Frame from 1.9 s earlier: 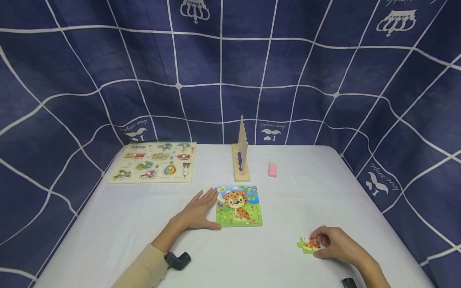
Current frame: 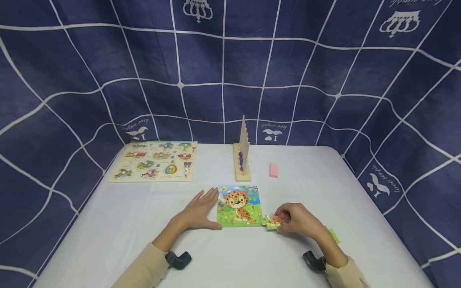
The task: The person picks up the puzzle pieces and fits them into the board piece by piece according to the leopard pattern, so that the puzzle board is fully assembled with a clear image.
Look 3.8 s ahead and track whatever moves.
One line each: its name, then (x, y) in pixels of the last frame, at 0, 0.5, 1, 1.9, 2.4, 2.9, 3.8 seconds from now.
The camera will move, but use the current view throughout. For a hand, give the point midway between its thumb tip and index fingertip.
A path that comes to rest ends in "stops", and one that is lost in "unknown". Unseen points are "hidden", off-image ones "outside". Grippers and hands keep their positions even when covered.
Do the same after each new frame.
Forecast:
jigsaw piece with orange leopard body: (273, 222) (255, 218) (242, 215) stops
right hand: (276, 227) (258, 223) (243, 220) stops

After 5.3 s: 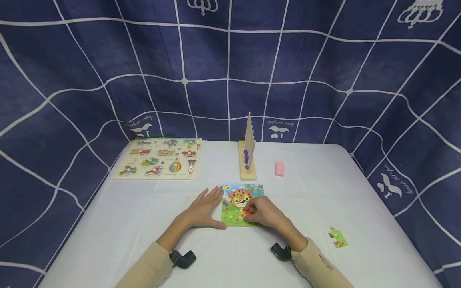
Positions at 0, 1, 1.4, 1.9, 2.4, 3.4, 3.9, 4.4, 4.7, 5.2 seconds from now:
green corner jigsaw piece: (339, 238) (339, 238) (339, 238) (339, 238) (339, 238) (339, 238) (336, 235) (330, 232) (327, 230) (312, 222)
right hand: (242, 220) (243, 222) (251, 223) (275, 229) (303, 235) (337, 245) (333, 241) (328, 238) (325, 236) (310, 228)

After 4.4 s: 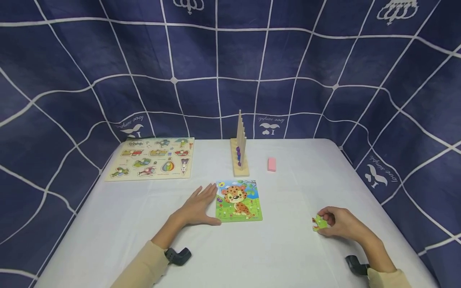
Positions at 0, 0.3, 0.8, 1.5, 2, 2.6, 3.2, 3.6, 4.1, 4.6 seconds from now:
green corner jigsaw piece: (321, 223) (317, 221) (303, 214) (269, 205) (253, 208) (252, 208) stops
right hand: (319, 229) (316, 227) (301, 220) (268, 210) (251, 212) (247, 214) stops

